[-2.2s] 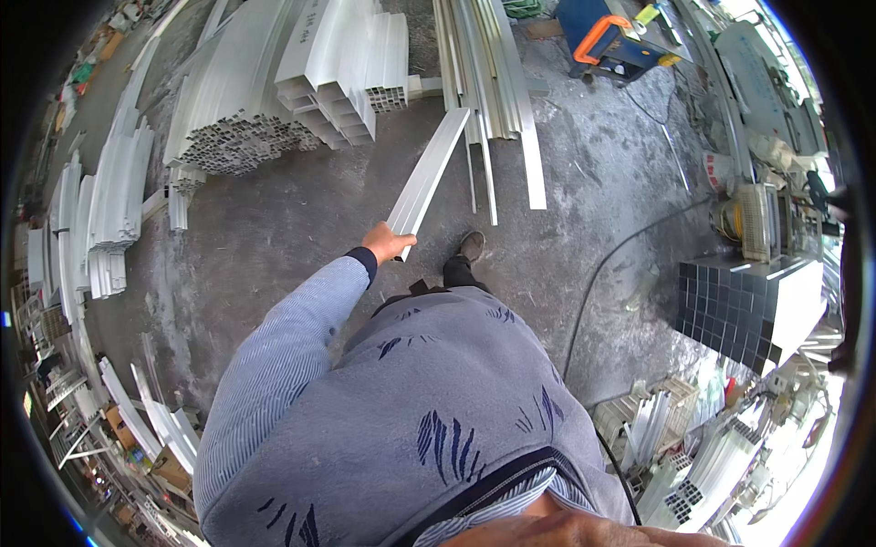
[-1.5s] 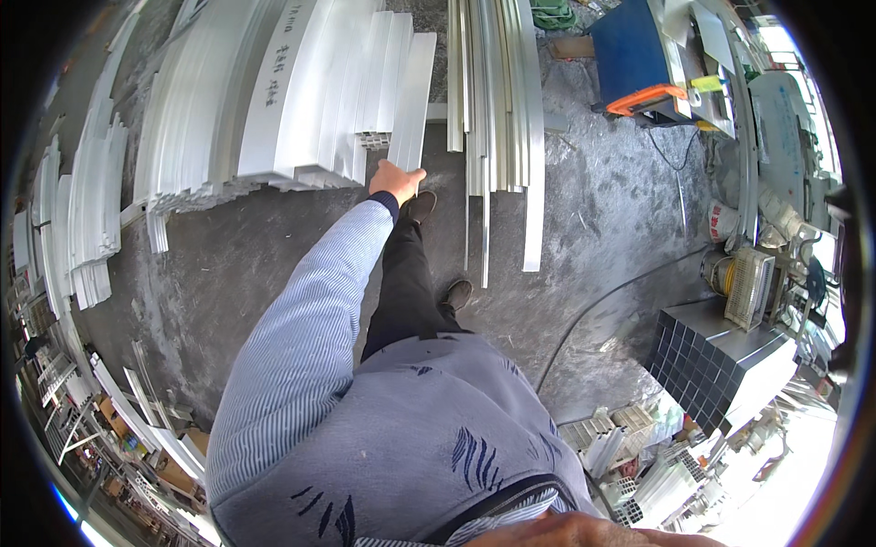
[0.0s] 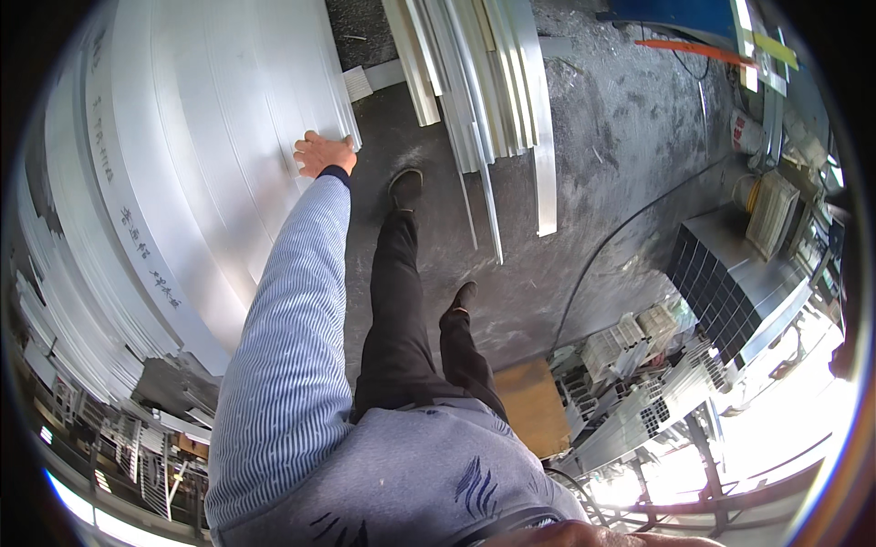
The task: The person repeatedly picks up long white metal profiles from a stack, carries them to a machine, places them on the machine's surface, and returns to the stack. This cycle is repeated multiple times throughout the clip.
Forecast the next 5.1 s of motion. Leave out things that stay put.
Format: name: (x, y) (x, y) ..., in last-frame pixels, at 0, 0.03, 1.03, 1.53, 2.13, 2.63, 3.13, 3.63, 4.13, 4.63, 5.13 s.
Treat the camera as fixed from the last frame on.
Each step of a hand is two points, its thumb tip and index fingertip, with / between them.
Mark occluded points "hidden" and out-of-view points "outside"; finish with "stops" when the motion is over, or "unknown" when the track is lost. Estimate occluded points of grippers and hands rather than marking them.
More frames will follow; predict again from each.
left hand: (347, 141)/(311, 142) (347, 144)/(310, 143) (502, 309)/(492, 303) (558, 345)/(555, 334) (600, 357)/(600, 347) (609, 372)/(609, 364) (628, 367)/(630, 360) (637, 345)/(642, 342) (635, 349)/(637, 349) stops
right hand: (512, 435)/(510, 436) (508, 436)/(506, 436) (456, 413)/(460, 407) (461, 411)/(458, 403) (546, 444)/(547, 441) (566, 437)/(567, 440) (564, 440)/(567, 444) (559, 445)/(562, 445) stops

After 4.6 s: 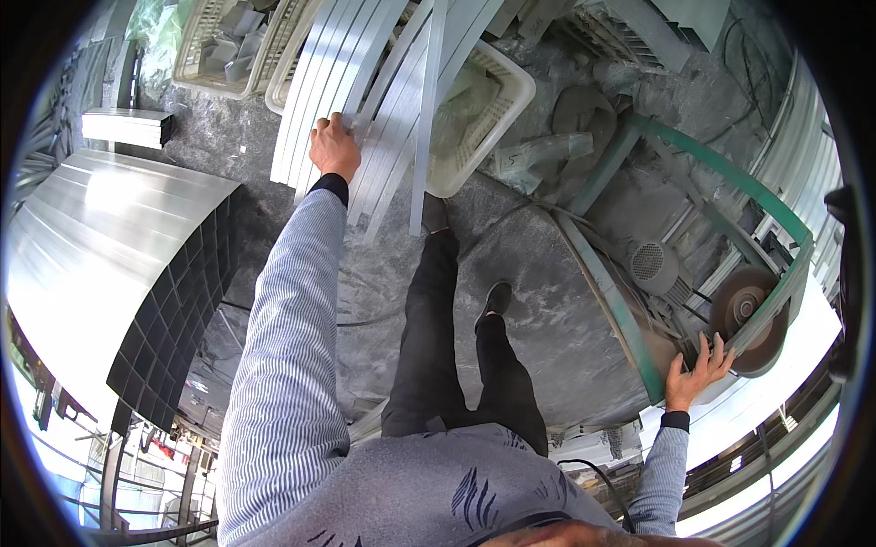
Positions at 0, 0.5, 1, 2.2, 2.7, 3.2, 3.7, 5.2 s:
long ribbed white metal profiles: (430, 82) (430, 82) (437, 93) (425, 135) (422, 136) (438, 126) (547, 247) (687, 399)
left hand: (348, 133)/(339, 121) (344, 141)/(336, 136) (431, 171)/(416, 157) (401, 216)/(355, 223) (406, 208)/(367, 206) (422, 208)/(387, 189) (502, 334)/(525, 324) (598, 458)/(592, 453)
right hand: (686, 359)/(702, 335) (687, 358)/(702, 336) (688, 356)/(702, 334) (694, 352)/(706, 331) (694, 351)/(706, 331) (693, 352)/(706, 332) (680, 339)/(700, 323) (667, 410)/(668, 387)

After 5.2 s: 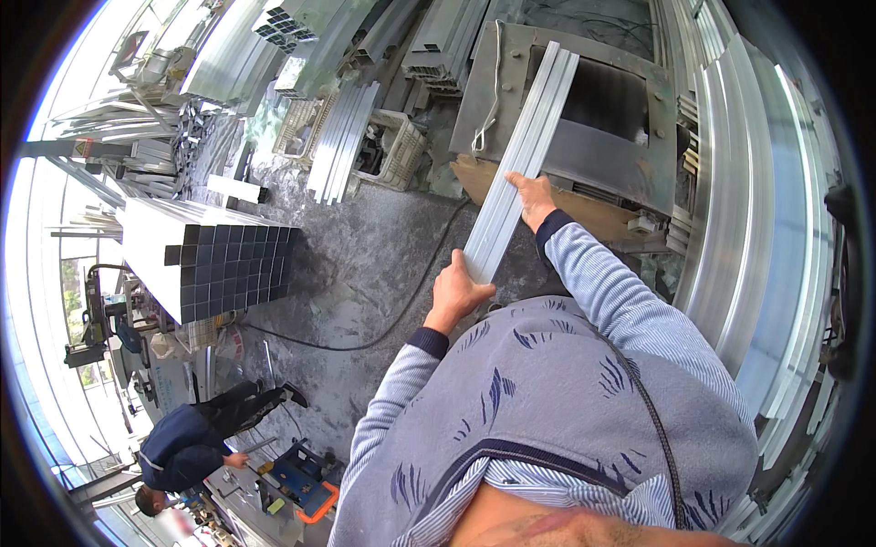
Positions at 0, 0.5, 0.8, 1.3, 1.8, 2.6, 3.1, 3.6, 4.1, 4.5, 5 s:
long ribbed white metal profiles: (526, 157) (557, 60) (561, 65) (551, 134) (531, 181) (563, 77) (549, 149) (525, 197) (537, 129) (557, 76) (548, 140)
left hand: (488, 286)/(463, 264) (563, 155)/(526, 139) (571, 156)/(533, 140) (541, 254)/(511, 230) (511, 316)/(485, 294) (559, 175)/(527, 152) (530, 282)/(503, 259) (503, 331)/(474, 310) (522, 230)/(532, 234) (554, 168)/(519, 151) (530, 271)/(503, 249)
right hand: (505, 173)/(512, 172) (533, 87)/(547, 62) (539, 82)/(550, 59) (525, 160)/(539, 129) (495, 236)/(515, 199) (538, 97)/(560, 69) (517, 198)/(540, 161) (487, 253)/(515, 212) (529, 145)/(550, 118) (531, 90)/(546, 60) (519, 187)/(533, 149)

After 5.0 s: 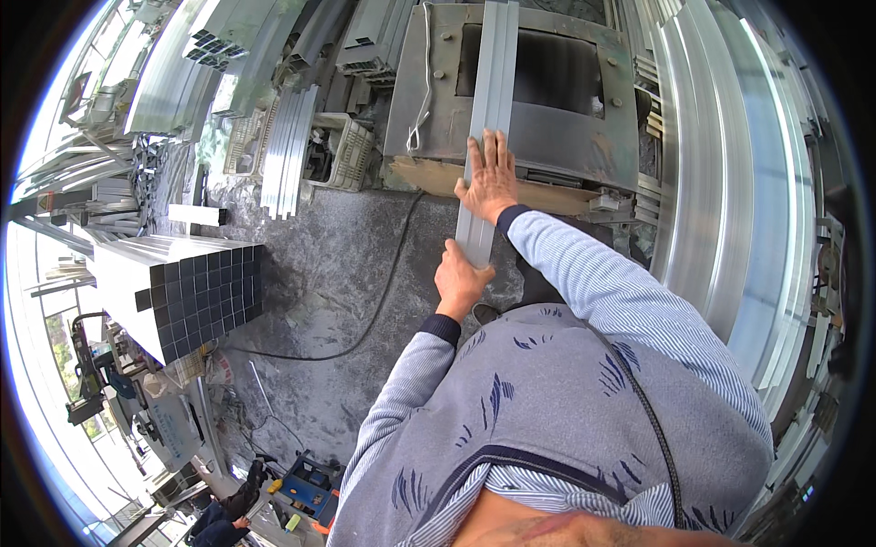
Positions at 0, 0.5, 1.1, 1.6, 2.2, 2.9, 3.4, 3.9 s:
long ribbed white metal profiles: (489, 126) (474, 186) (485, 49) (481, 114) (466, 213) (459, 244) stops
left hand: (487, 268)/(456, 249) (470, 331)/(443, 321) (491, 160)/(453, 142) (483, 257)/(449, 239) (462, 342)/(434, 328) (436, 355)/(426, 346) (433, 358)/(437, 344) (443, 354)/(446, 341)
right hand: (463, 181)/(473, 139) (445, 273)/(452, 226) (460, 79)/(469, 48) (455, 181)/(461, 140) (445, 286)/(448, 240) (447, 291)/(444, 286) (443, 290)/(445, 288) (455, 300)/(459, 287)

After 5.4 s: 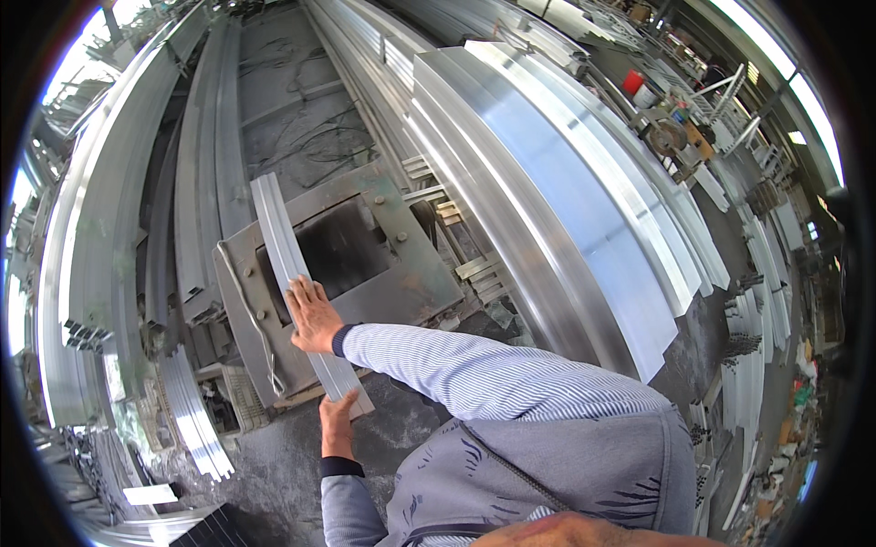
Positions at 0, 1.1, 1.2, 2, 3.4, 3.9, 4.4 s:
long ribbed white metal profiles: (296, 290) (313, 341) (315, 345) (326, 368) (335, 376) (316, 391) (274, 284)
left hand: (355, 391)/(349, 382) (381, 438)/(373, 428) (385, 443)/(376, 433) (395, 469)/(391, 462) (404, 474)/(399, 466) (383, 494)/(387, 480) (328, 387)/(305, 388)
right hand: (298, 330)/(291, 292) (320, 390)/(310, 351) (324, 395)/(314, 357) (338, 425)/(327, 388) (345, 428)/(334, 389) (323, 439)/(309, 392) (275, 326)/(278, 280)

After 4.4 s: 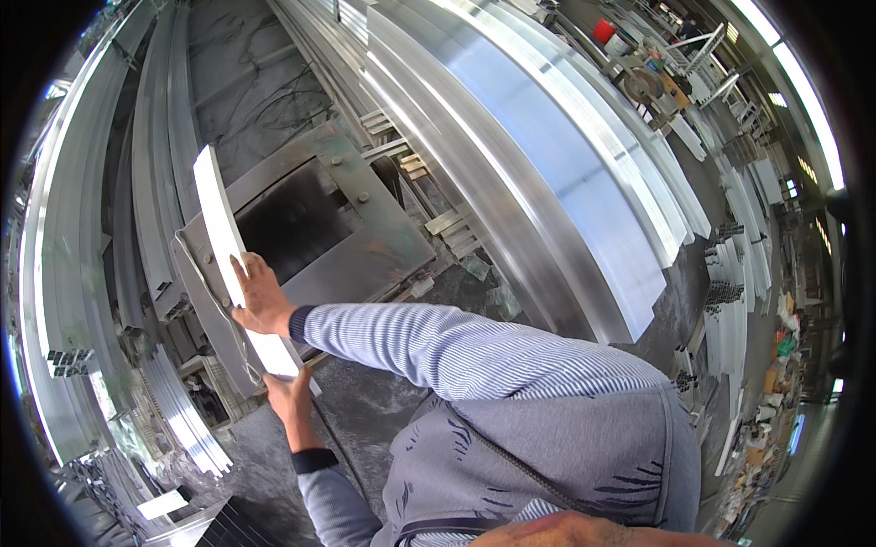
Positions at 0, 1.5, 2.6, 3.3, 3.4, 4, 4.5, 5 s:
long ribbed white metal profiles: (234, 267) (287, 348) (264, 300) (313, 382) (319, 390) (334, 435) (256, 318) (255, 272)
left hand: (305, 368)/(282, 372) (386, 441)/(359, 452) (361, 397)/(328, 405) (403, 470)/(375, 478) (404, 479)/(377, 487) (342, 545)/(321, 546) (369, 421)/(344, 421) (328, 356)/(318, 347)
right hand: (241, 312)/(238, 262) (325, 428)/(301, 389) (290, 369)/(269, 331) (358, 455)/(329, 420) (371, 457)/(336, 431) (345, 436)/(324, 437) (267, 372)/(286, 341) (252, 299)/(256, 253)

